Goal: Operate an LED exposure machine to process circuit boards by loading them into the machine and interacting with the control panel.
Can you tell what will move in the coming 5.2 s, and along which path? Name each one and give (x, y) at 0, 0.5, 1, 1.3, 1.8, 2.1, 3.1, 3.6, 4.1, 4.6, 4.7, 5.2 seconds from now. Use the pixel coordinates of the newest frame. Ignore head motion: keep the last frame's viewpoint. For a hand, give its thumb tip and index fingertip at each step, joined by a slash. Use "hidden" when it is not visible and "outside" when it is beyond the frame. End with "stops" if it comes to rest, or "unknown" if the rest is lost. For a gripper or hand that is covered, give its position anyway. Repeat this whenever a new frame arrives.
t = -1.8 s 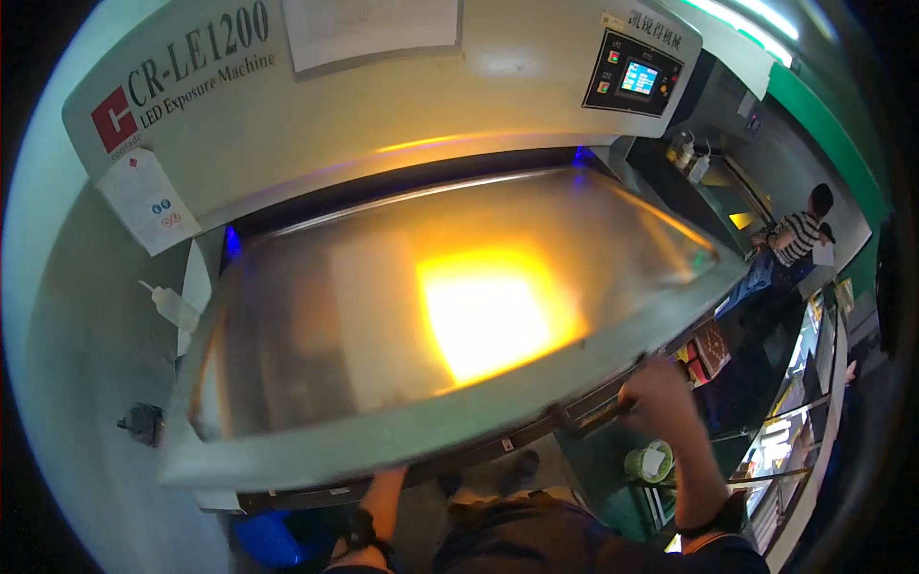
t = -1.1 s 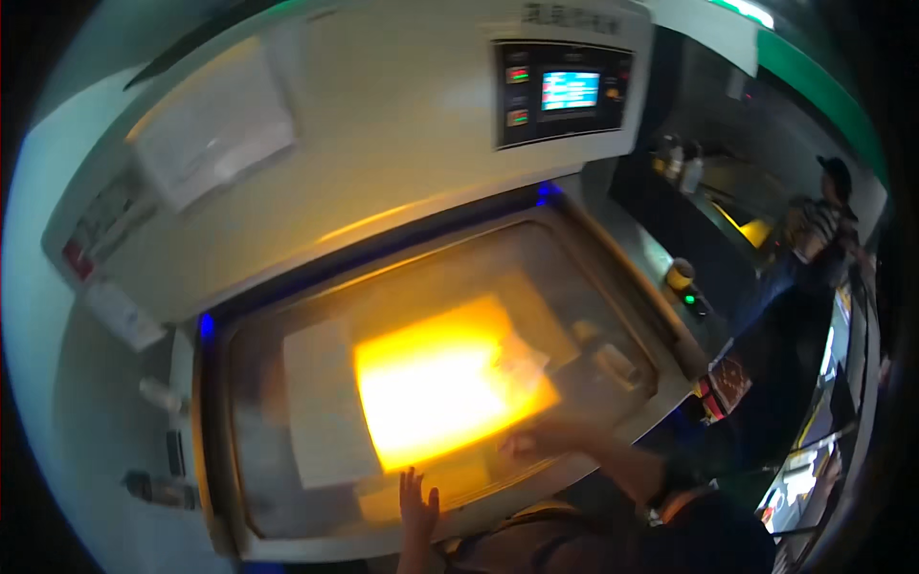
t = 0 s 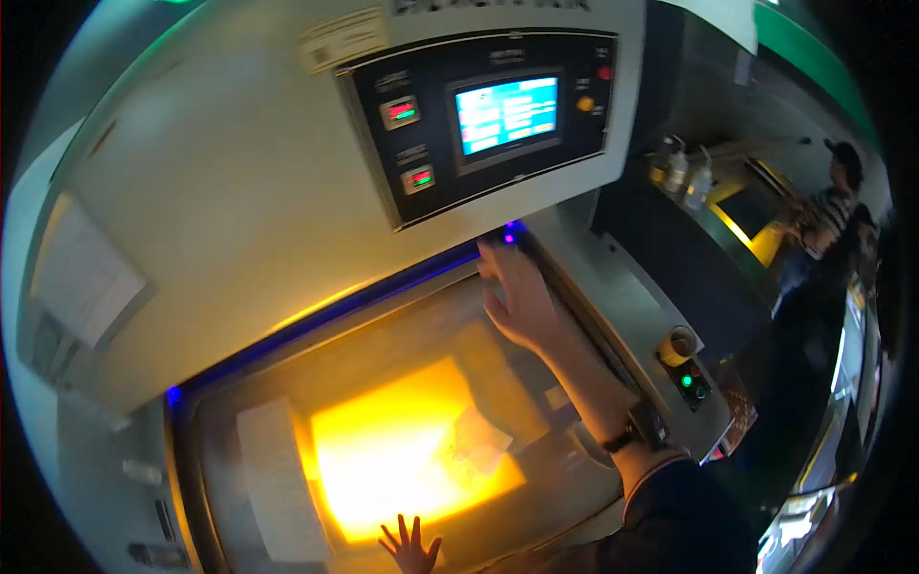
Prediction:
yellow-taped squeegee: (376, 563) (376, 563) (376, 563) (375, 567) outside outside (280, 564) (257, 383) (283, 563) (415, 573) (434, 566) outside
left hand: (439, 538)/(415, 518) outside outside outside outside outside (288, 560)/(288, 539) (245, 409)/(249, 390) outside/(303, 569) outside/(350, 573) outside/(361, 572) outside/(372, 573)
right hand: (495, 303)/(489, 262) (550, 550)/(546, 524) outside outside outside outside (377, 550)/(353, 533) (322, 379)/(300, 365) outside/(367, 561) (634, 435)/(666, 407) (666, 420)/(702, 391) (551, 491)/(556, 460)

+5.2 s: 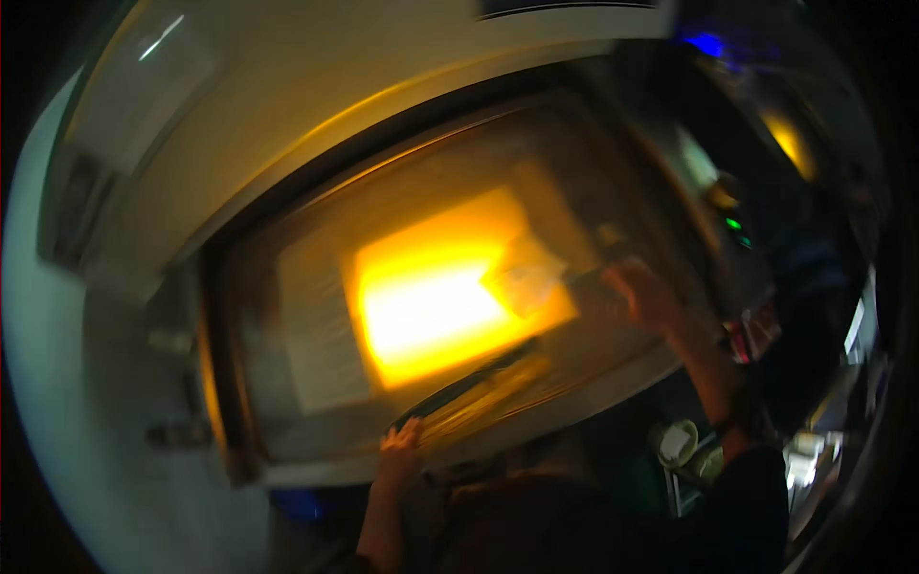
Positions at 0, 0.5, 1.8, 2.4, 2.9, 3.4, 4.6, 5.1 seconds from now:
exposure frame with clear film lid (second tray): hidden hidden hidden hidden (396, 235) (349, 327) (233, 236) (289, 216)
yellow-taped squeegee: (471, 395) (356, 322) (403, 392) (498, 369) (494, 376) stops
green circuit board: hidden hidden hidden hidden (260, 340) (260, 340) (260, 340) (314, 348)
left hand: (413, 446)/(415, 420) (320, 344)/(319, 322) (354, 420)/(357, 400) (452, 413)/(447, 379) (403, 474)/(380, 452) (373, 493)/(376, 473) (262, 383)/(260, 392) (310, 396)/(310, 381)
right hand: (612, 311)/(615, 277) (408, 307)/(381, 295) (444, 381)/(422, 367) (557, 450)/(555, 416) (438, 398)/(419, 369) (482, 488)/(494, 477) (116, 417)/(87, 419) (437, 387)/(479, 358)

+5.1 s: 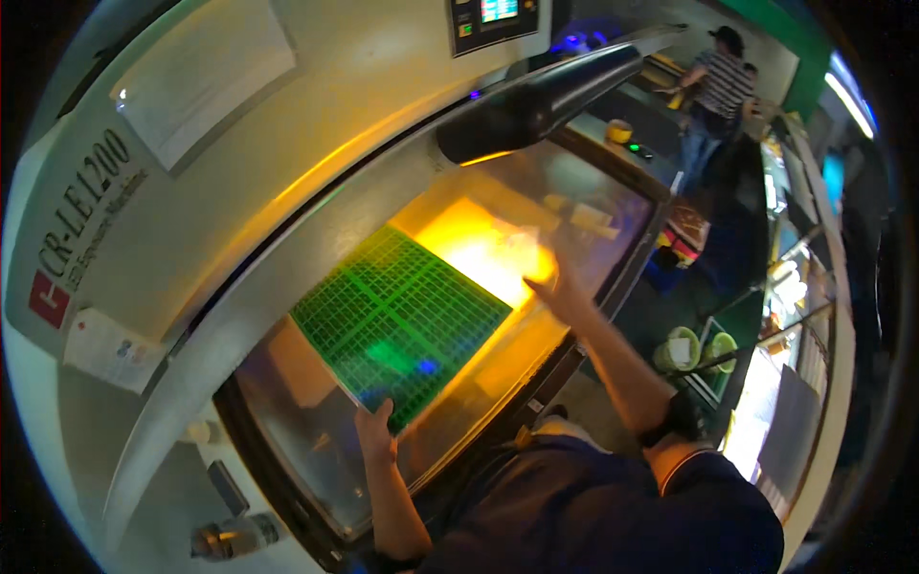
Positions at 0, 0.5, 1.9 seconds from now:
green circuit board: (398, 324) (615, 436) hidden
white patterned circuit board: hidden (469, 401) outside
left hand: (389, 406)/(380, 395) (449, 440)/(451, 433) outside
right hand: (528, 284)/(543, 251) (622, 477)/(608, 485) outside

